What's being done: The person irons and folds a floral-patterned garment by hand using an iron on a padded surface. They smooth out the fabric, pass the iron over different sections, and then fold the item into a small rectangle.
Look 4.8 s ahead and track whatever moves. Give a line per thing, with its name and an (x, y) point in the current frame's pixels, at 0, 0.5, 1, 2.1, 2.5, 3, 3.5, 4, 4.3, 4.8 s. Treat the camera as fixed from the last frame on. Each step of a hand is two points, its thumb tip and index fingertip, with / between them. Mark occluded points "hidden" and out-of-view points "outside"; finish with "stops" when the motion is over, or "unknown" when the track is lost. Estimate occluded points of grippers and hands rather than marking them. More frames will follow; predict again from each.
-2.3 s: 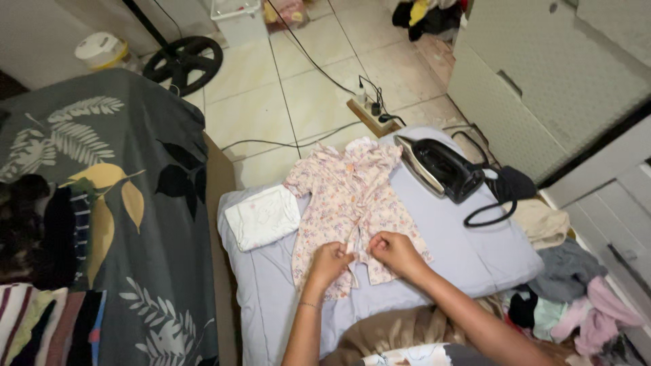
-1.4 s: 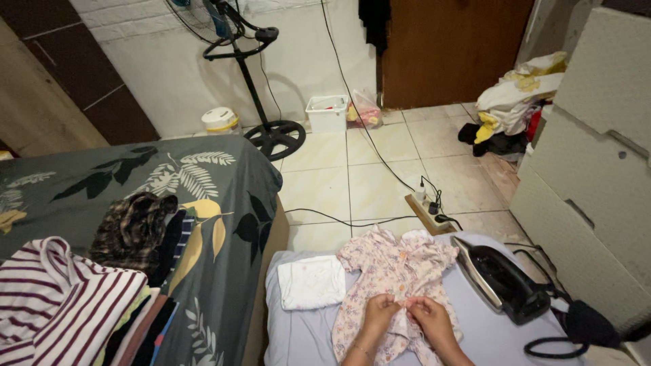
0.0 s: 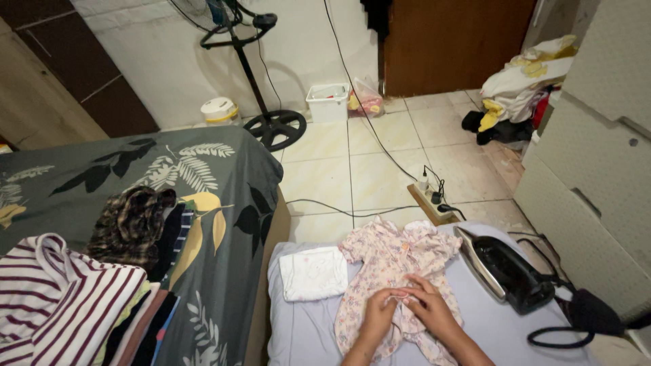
pink floral garment: (399, 277) (400, 282) (398, 279) (397, 277) (402, 284) (402, 287) (379, 256) (400, 232) (409, 252) (410, 305)
left hand: (399, 299)/(403, 295) (398, 301)/(400, 296) (392, 301)/(396, 298) (399, 303)/(402, 304) (363, 271)/(364, 265) (360, 247)/(351, 248) (317, 203)/(315, 201) (298, 201)/(298, 184) (289, 203)/(295, 196) (389, 256)/(388, 247)
right hand: (406, 301)/(401, 290) (406, 304)/(408, 297) (402, 301)/(404, 302) (409, 312)/(407, 308) (451, 298)/(447, 290) outside/(353, 346) (382, 323)/(396, 320) (542, 174)/(533, 166) (558, 184)/(544, 181) (473, 240)/(474, 236)

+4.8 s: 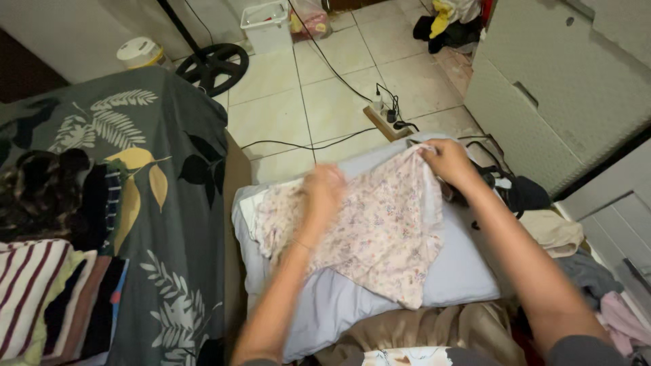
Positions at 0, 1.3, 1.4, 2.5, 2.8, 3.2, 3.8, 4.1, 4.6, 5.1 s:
pink floral garment: (366, 224) (308, 196) (302, 191) (297, 195) (311, 189) (327, 166) (325, 175) (315, 174) (330, 167) (324, 103)
left hand: (339, 180)/(337, 171) (275, 166)/(269, 172) (270, 161)/(272, 158) (260, 176)/(247, 175) (258, 172)/(260, 175) (263, 149)/(250, 164) (231, 157)/(237, 154) (229, 146)/(223, 145) (208, 155)/(223, 151) (191, 81)/(189, 75)
right hand: (420, 152)/(421, 148) (415, 156)/(406, 151) (405, 148)/(408, 142) (395, 116)/(404, 110) (408, 95)/(410, 100) (415, 92)/(409, 89) (431, 98)/(419, 98) (406, 118)/(408, 109) (461, 101)/(446, 97) (466, 18)/(449, 13)

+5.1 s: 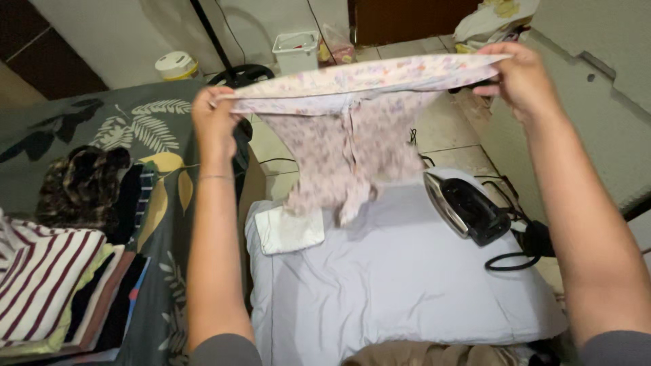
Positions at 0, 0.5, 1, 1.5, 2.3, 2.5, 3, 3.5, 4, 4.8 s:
pink floral garment: (351, 127) (380, 239) (391, 232) (386, 226) (359, 164) (366, 219) (374, 225) (372, 228) (370, 229) (366, 222)
black clothes iron: (468, 208) (468, 208) (468, 208) (468, 208) (468, 208) (468, 208) (468, 208) (468, 208) (463, 193) (365, 254)
left hand: (230, 96)/(229, 91) (296, 277)/(305, 282) (347, 266)/(355, 263) (331, 190)/(334, 188) (285, 215)/(277, 198) (308, 272)/(306, 264) (319, 300)/(315, 289) (309, 263)/(307, 272) (310, 258)/(305, 258) (307, 260)/(307, 271)
right hand: (493, 60)/(478, 54) (516, 257)/(497, 257) (351, 285)/(348, 274) (400, 292)/(391, 286) (480, 188)/(469, 177) (464, 257)/(458, 244) (481, 278)/(477, 272) (422, 273)/(422, 252) (446, 184)/(457, 171) (350, 261)/(366, 250)

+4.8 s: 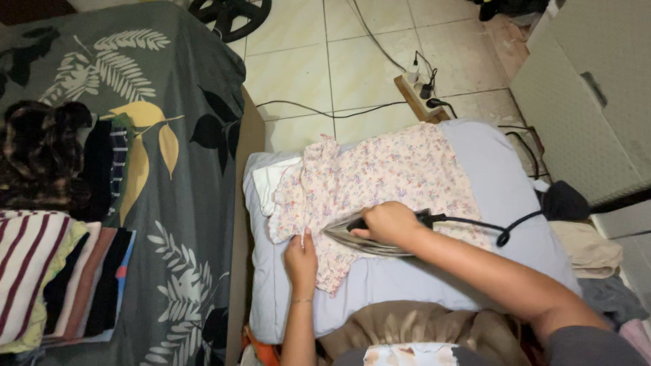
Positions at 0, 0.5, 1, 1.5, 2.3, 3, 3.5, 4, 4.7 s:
pink floral garment: (374, 188) (366, 190) (368, 197) (371, 189) (367, 190) (375, 197) (376, 196) (383, 193) (384, 228)
black clothes iron: (374, 231) (414, 222) (450, 210) (401, 224) (399, 222) (499, 208) (514, 179) stops
left hand: (309, 230)/(309, 240) (305, 232)/(306, 239) (304, 233)/(304, 239) (306, 230)/(304, 243) (301, 233)/(300, 242) (320, 233)/(313, 235) (318, 235)/(316, 237) (305, 235)/(309, 229) (316, 312)/(328, 277)
right hand: (356, 235)/(374, 221) (395, 231)/(415, 219) (431, 212)/(451, 203) (382, 236)/(394, 220) (379, 224)/(397, 211) (480, 193)/(509, 192) (469, 204)/(478, 187) (502, 243)/(502, 238) (502, 275)/(495, 267)

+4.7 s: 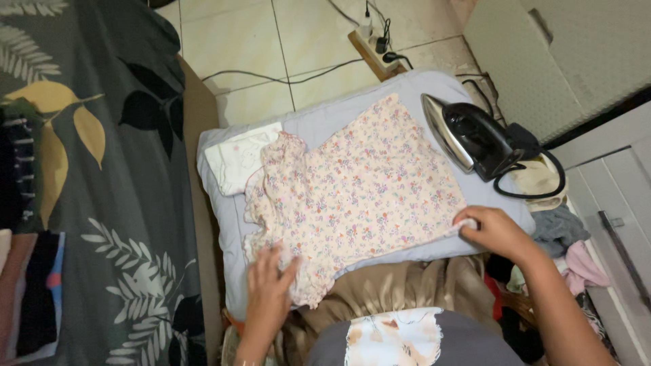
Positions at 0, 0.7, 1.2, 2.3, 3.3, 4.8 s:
pink floral garment: (348, 198) (351, 176) (350, 175) (349, 175) (349, 175) (341, 179)
black clothes iron: (470, 137) (470, 137) (470, 137) (470, 137) (470, 137) (449, 132)
left hand: (287, 292)/(295, 257) (284, 214)/(282, 217) (280, 207)/(277, 213) (257, 232)/(251, 220) (355, 225)/(350, 201) (277, 233)/(255, 233)
right hand: (464, 231)/(457, 223) (444, 176)/(450, 173) (442, 176)/(453, 175) (400, 215)/(386, 204) (365, 227)/(362, 202) (443, 117)/(475, 114)

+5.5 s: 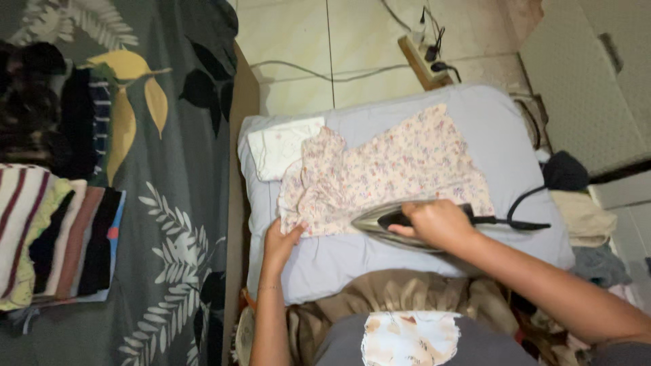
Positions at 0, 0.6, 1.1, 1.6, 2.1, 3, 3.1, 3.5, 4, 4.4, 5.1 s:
pink floral garment: (381, 178) (374, 190) (374, 190) (374, 190) (374, 190) (381, 185) (377, 181) (377, 178) (378, 175) (376, 175) (385, 178)
black clothes iron: (409, 225) (391, 232) (391, 240) (418, 234) (453, 229) (394, 233) (384, 229) (368, 218) (374, 221) (410, 217) (499, 141)
left hand: (304, 225)/(300, 224) (329, 221)/(324, 199) (324, 221)/(320, 199) (334, 223)/(325, 197) (382, 254)/(379, 218) (286, 220)/(263, 214) (297, 223)/(275, 213) (303, 228)/(283, 213) (303, 226)/(285, 214) (301, 228)/(284, 214) (300, 215)/(280, 216)
right hand: (391, 230)/(416, 216) (394, 246)/(384, 216) (396, 252)/(380, 219) (404, 233)/(420, 215) (441, 224)/(457, 213) (378, 231)/(400, 220) (369, 230)/(390, 217) (349, 211)/(372, 206) (357, 219)/(378, 209) (396, 220)/(416, 209) (493, 115)/(518, 117)

